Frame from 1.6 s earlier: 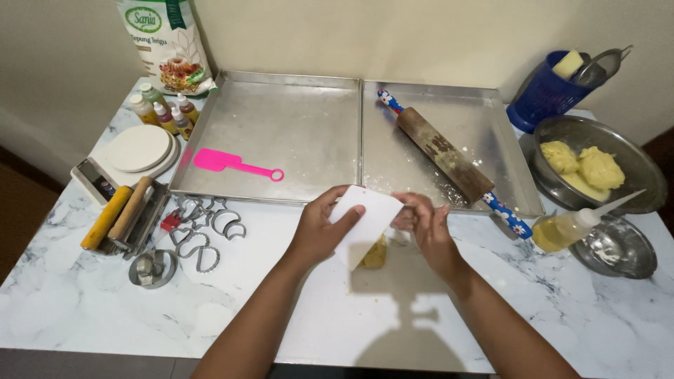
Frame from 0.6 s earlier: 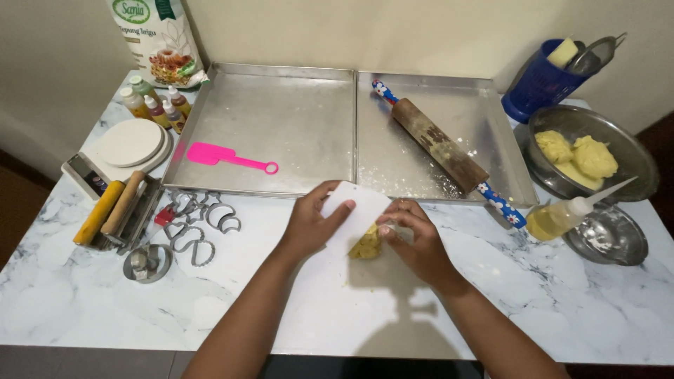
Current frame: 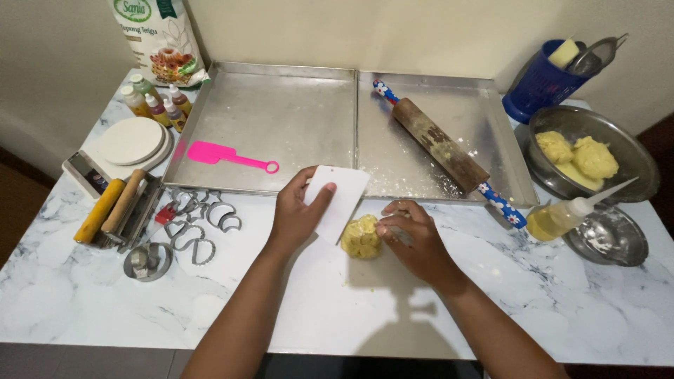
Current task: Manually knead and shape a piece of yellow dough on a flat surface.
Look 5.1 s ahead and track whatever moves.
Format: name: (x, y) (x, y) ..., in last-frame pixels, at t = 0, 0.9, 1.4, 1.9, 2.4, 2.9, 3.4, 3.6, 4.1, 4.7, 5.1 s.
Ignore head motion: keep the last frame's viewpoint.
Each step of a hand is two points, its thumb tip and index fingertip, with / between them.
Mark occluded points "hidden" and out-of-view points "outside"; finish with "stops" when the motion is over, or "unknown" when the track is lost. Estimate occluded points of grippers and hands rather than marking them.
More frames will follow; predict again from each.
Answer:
white plastic dough scraper: (336, 201) (343, 209) (337, 203) (337, 201) (339, 203) (341, 206) (375, 225) (372, 226) (375, 226) (361, 217) (357, 216)
left hand: (333, 187)/(330, 170) (341, 197)/(340, 180) (334, 189)/(331, 172) (334, 188)/(331, 172) (336, 190)/(335, 173) (338, 193)/(336, 177) (369, 220)/(369, 199) (370, 220)/(371, 198) (372, 222)/(374, 200) (357, 208)/(356, 188) (355, 206)/(354, 186)
right hand: (379, 233)/(379, 228) (376, 241)/(380, 206) (389, 241)/(386, 213) (399, 236)/(387, 222) (393, 241)/(380, 226) (401, 232)/(395, 231) (442, 199)/(378, 214) (441, 207)/(374, 216) (439, 204)/(373, 206) (455, 194)/(400, 203) (452, 196)/(398, 203)

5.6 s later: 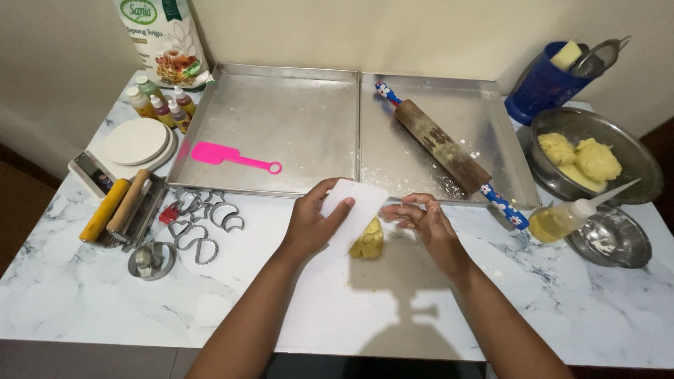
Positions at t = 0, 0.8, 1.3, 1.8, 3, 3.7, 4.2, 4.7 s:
white plastic dough scraper: (354, 213) (348, 206) (341, 202) (259, 194) (220, 222) (216, 223) stops
small piece of yellow dough: (366, 240) (366, 240) (366, 240) (349, 243) (383, 242) (387, 245) (380, 252) (365, 243)
left hand: (352, 201)/(352, 184) (346, 196)/(342, 176) (339, 190)/(335, 171) (252, 170)/(251, 167) (204, 192)/(189, 181) (254, 168)/(239, 152) (284, 170)/(278, 158) (281, 172)/(275, 160)
right hand: (431, 202)/(401, 202) (394, 220)/(394, 204) (375, 235)/(383, 201) (351, 262)/(337, 232) (405, 254)/(392, 246) (404, 240)/(406, 224) (387, 267)/(383, 242) (383, 254)/(374, 239)

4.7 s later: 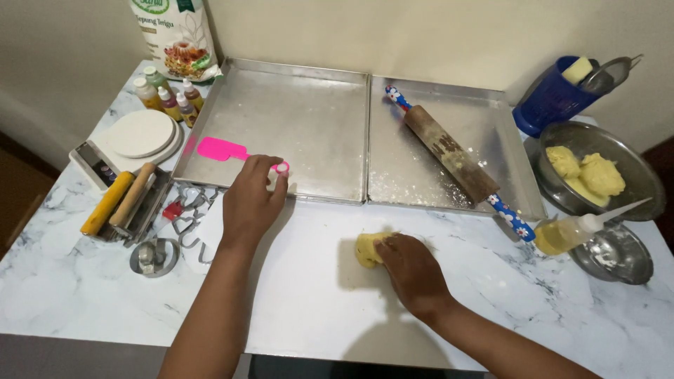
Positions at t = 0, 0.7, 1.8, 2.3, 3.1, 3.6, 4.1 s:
small piece of yellow dough: (372, 249) (357, 276) (355, 244) (357, 264) (353, 254) (353, 265) (347, 260)
right hand: (387, 260)/(379, 245) (359, 298)/(355, 263) (371, 271)/(352, 249) (365, 296)/(359, 259) (368, 253)/(358, 242) (366, 284)/(349, 248) (361, 264)/(356, 252)

